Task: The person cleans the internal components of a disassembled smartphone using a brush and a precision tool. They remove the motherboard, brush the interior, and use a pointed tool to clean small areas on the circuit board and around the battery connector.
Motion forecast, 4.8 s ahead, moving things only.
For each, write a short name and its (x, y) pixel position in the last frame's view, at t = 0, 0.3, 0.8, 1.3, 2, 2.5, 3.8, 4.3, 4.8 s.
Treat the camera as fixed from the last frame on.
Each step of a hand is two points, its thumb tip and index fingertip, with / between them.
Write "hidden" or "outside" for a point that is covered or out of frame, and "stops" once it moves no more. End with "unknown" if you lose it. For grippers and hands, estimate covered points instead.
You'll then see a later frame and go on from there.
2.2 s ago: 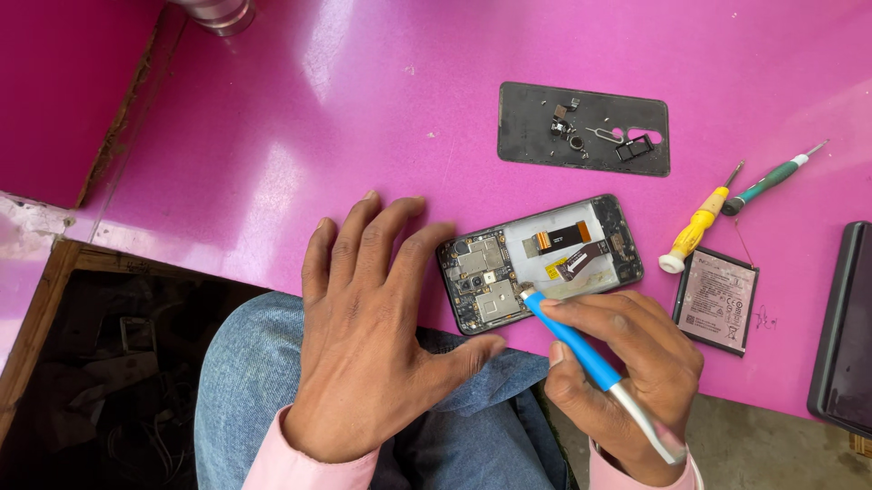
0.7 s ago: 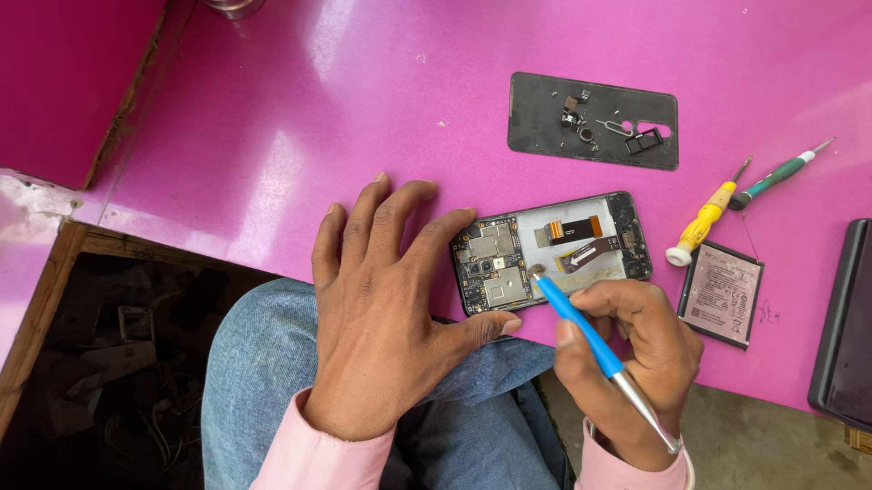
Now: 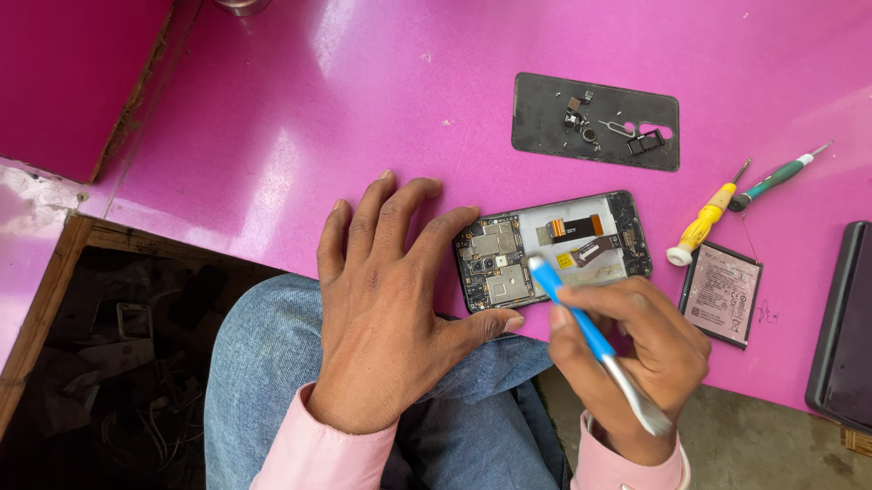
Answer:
blue-handled brush: (599, 346) (547, 346) (565, 341) (559, 337) (531, 302) (568, 257) (565, 268) (557, 259) (585, 255)
left hand: (518, 330)/(468, 214) (503, 322)/(466, 211) (516, 322)/(469, 207) (508, 322)/(463, 212) (486, 311)/(452, 209) (498, 324)/(456, 210) (502, 323)/(454, 210) (498, 323)/(452, 208) (495, 327)/(455, 212)
right hand: (558, 314)/(576, 293) (512, 320)/(533, 286) (511, 311)/(524, 271) (506, 306)/(528, 268) (487, 287)/(493, 239) (502, 266)/(505, 236) (500, 270)/(498, 250) (501, 251)/(501, 222) (524, 242)/(527, 222)

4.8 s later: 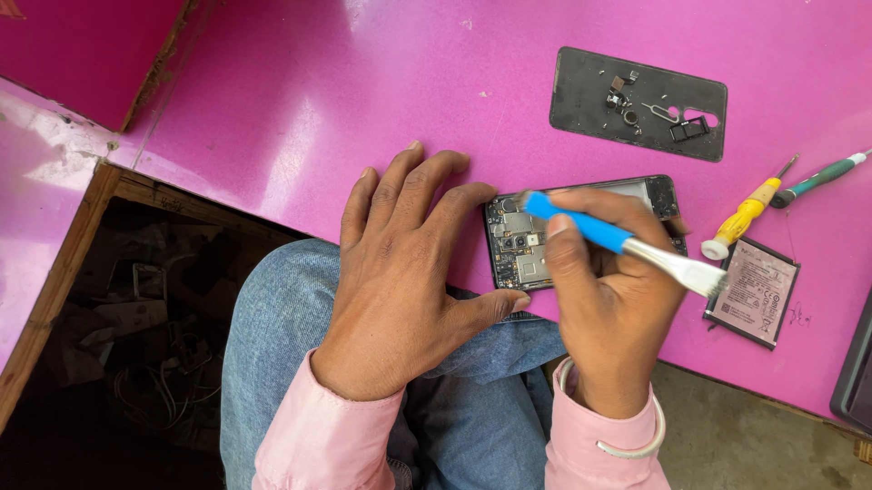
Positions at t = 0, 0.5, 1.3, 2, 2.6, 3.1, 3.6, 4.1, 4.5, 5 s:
blue-handled brush: (620, 241) (624, 253) (592, 254) (597, 269) (610, 271) (592, 266) (580, 268) (591, 290) (574, 273) (585, 289)
right hand: (556, 223)/(561, 203) (552, 237)/(548, 234) (547, 246)/(540, 231) (550, 252)/(534, 248) (552, 253)/(544, 238) (543, 253)/(538, 238) (540, 256)/(533, 235) (541, 258)/(529, 246) (539, 254)/(533, 235) (540, 255)/(529, 248)

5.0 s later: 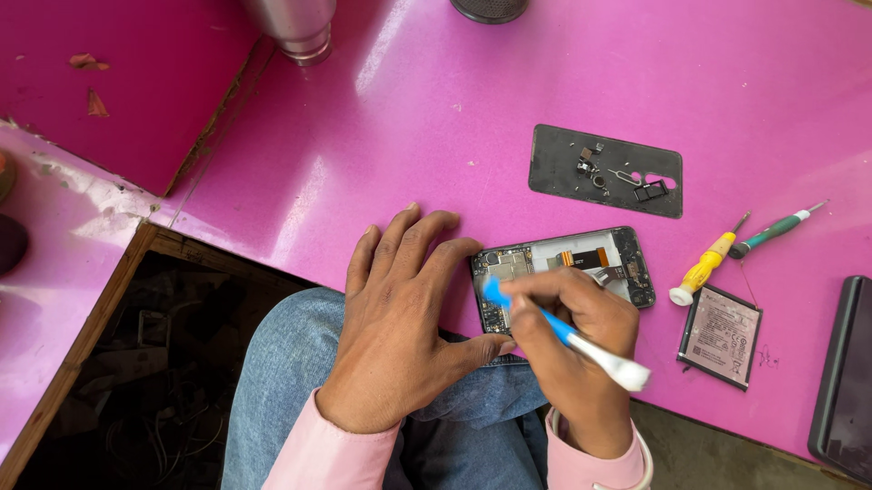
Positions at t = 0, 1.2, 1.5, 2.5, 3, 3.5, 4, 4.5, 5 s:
blue-handled brush: (564, 333) (581, 346) (632, 375) (834, 319) (836, 310) stops
green precision screwdriver: (778, 227) (778, 227) (778, 227) (778, 227) (778, 227) (782, 243) outside (751, 268) (680, 234)
yellow screwdriver: (708, 263) (708, 263) (708, 263) (708, 263) (708, 263) (707, 234) (704, 242) stops
opened smartphone with exposed circuit board: (561, 282) (561, 281) (562, 282) (563, 284) (562, 284) (561, 288) (548, 289) (547, 290) (542, 293)
left hand: (509, 351)/(474, 242) (505, 350)/(472, 241) (503, 351)/(473, 246) (512, 357)/(474, 252) (508, 356)/(472, 252) (520, 347)/(486, 243) (566, 349)/(511, 222) (560, 347)/(517, 243) (557, 347)/(514, 244)
right hand: (522, 302)/(512, 296) (524, 313)/(513, 304) (567, 345)/(554, 338) (768, 328)/(815, 273) (778, 288)/(795, 243) (748, 260)/(759, 237) outside (678, 267)/(733, 275) (643, 237)/(684, 247)

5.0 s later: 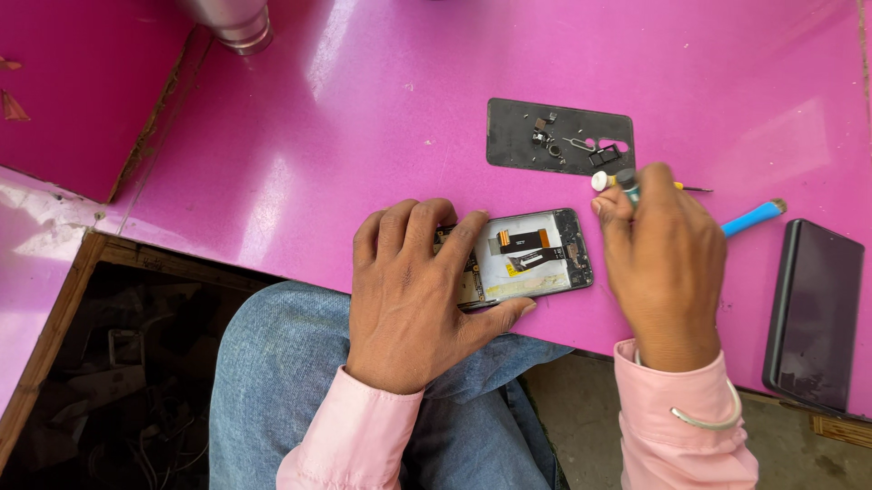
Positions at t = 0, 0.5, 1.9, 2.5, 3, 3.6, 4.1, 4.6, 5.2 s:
green precision screwdriver: (632, 192) (778, 247) (684, 63) (669, 52) (670, 51) (748, 59) (643, 275) (637, 269) (600, 283)
left hand: (525, 308)/(476, 214) (524, 310)/(474, 217) (525, 310)/(475, 216) (525, 311)/(474, 215) (524, 311)/(476, 214) (522, 314)/(474, 219) (522, 314)/(477, 218) (531, 316)/(487, 228) (533, 315)/(489, 228)
right hand: (598, 197)/(636, 203) (808, 195)/(775, 197) (625, 85)/(649, 53) (619, 79)/(639, 50) (621, 77)/(641, 48) (679, 63)/(692, 48) (608, 248)/(627, 236) (597, 244)/(620, 238) (562, 263)/(580, 244)

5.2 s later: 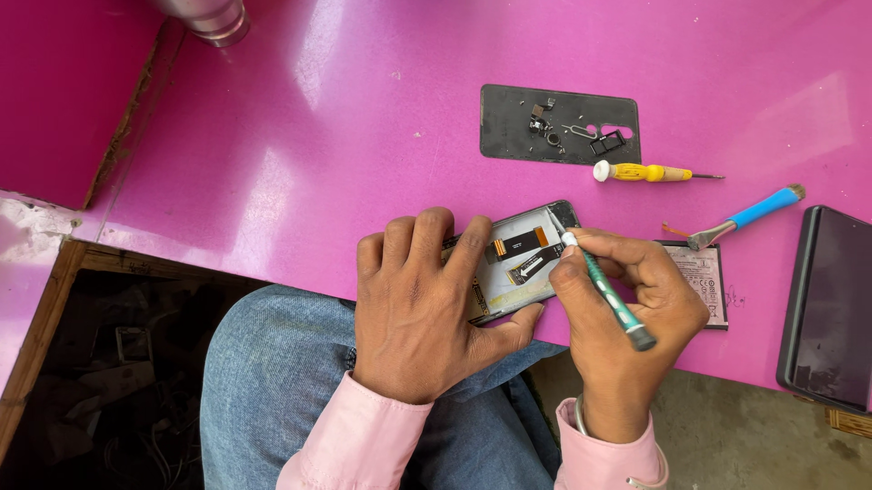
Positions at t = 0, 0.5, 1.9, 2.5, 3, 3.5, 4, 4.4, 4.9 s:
green precision screwdriver: (601, 280) (624, 269) (585, 275) (615, 271) (613, 272) (599, 261) (470, 305) (548, 269) (496, 289)
left hand: (530, 315)/(482, 224) (529, 312)/(481, 225) (534, 313)/(480, 223) (531, 311)/(479, 223) (524, 309)/(476, 226) (509, 318)/(418, 229) (463, 283)/(421, 215) (497, 309)/(421, 227) (470, 298)/(380, 224)
right hand: (561, 259)/(579, 239) (587, 242)/(606, 230) (560, 249)/(583, 235) (571, 247)/(591, 228) (570, 239)/(590, 226) (568, 239)/(586, 220) (457, 290)/(470, 276) (513, 247)/(527, 226) (456, 276)/(473, 249)

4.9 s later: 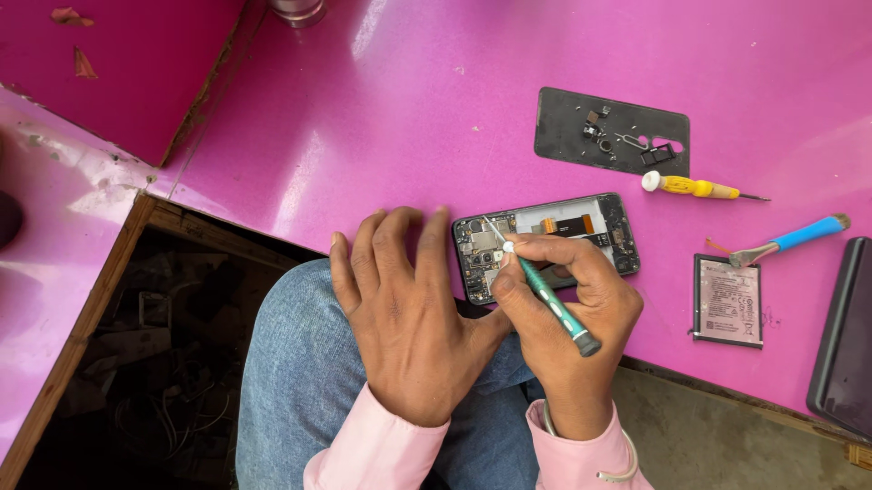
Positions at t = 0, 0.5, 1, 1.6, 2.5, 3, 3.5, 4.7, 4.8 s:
green precision screwdriver: (541, 286) (516, 290) (531, 288) (522, 285) (530, 297) (525, 287) (556, 315) (566, 231) (566, 229)
left hand: (512, 292)/(434, 211) (491, 274)/(454, 216) (504, 276)/(451, 213) (494, 276)/(452, 213) (495, 287)/(454, 215) (505, 288)/(456, 216) (509, 305)/(456, 216) (525, 303)/(447, 209) (523, 303)/(450, 210)
right hand: (501, 269)/(521, 244) (479, 271)/(496, 250) (496, 261)/(520, 245) (483, 262)/(505, 244) (488, 281)/(499, 258) (485, 263)/(499, 246) (508, 305)/(513, 283) (518, 223)/(520, 207) (520, 221)/(522, 206)

